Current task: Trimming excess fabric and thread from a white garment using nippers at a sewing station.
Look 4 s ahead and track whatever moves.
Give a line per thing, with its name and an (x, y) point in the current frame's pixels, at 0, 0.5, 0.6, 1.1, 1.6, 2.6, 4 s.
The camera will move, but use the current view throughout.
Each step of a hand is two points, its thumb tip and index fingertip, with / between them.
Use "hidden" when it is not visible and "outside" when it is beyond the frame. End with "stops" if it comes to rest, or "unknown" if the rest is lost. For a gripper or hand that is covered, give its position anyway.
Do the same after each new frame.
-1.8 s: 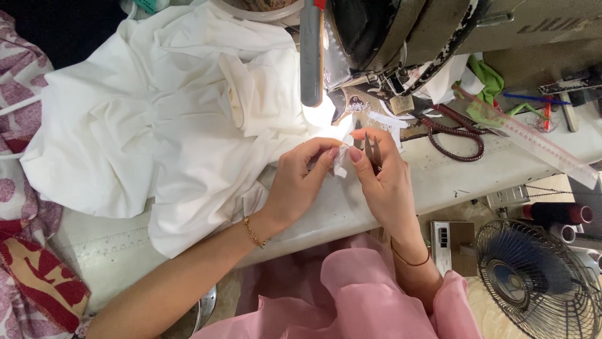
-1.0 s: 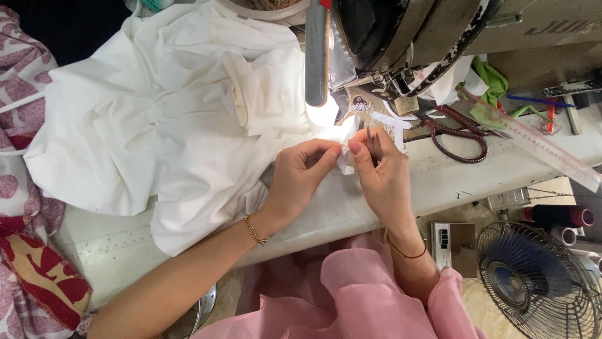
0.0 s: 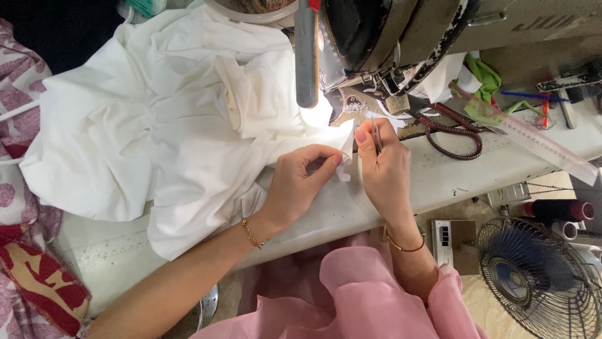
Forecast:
metal thread nippers: (376, 138) (364, 156) (358, 160) (353, 160) (352, 159) (368, 146) (351, 156)
left hand: (337, 158)/(340, 157) (332, 153)/(336, 150) (332, 153)/(336, 148) (331, 153)/(337, 147) (331, 152)/(336, 147) (332, 155)/(334, 151) (329, 149)/(332, 144)
right hand: (361, 128)/(363, 136) (358, 161)/(354, 140) (353, 165)/(346, 144) (346, 164)/(343, 145) (348, 165)/(345, 145) (359, 147)/(354, 142) (350, 164)/(345, 138)

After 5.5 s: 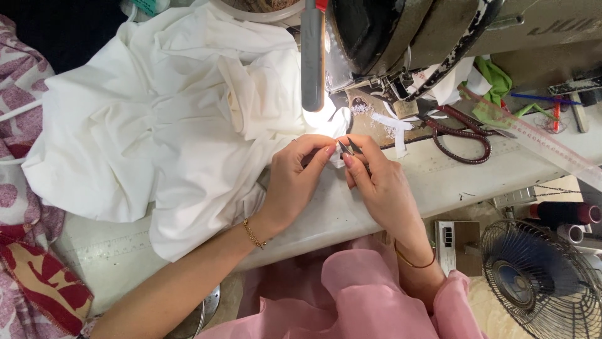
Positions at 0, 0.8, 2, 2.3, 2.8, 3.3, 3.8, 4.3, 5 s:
metal thread nippers: (355, 152) (370, 138) (351, 149) (350, 150) (351, 152) (350, 150) (351, 150) (364, 149) (380, 137)
right hand: (349, 157)/(343, 139) (357, 138)/(363, 140) (351, 153)/(345, 131) (345, 158)/(339, 137) (345, 159)/(340, 138) (345, 156)/(343, 139) (344, 153)/(347, 142) (345, 148)/(348, 140) (364, 134)/(370, 140)

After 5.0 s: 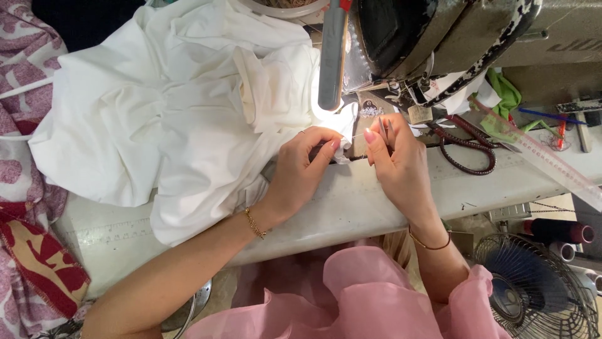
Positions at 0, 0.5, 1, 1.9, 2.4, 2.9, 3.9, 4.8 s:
metal thread nippers: (385, 135) (413, 138) (412, 138) (404, 141) (438, 137) (444, 135) (461, 137) (394, 153)
right hand: (370, 131)/(375, 137) (397, 126)/(397, 130) (401, 130)/(394, 119) (382, 129)/(381, 137) (423, 123)/(421, 135) (428, 126)/(429, 116) (446, 121)/(445, 133) (366, 142)/(371, 147)

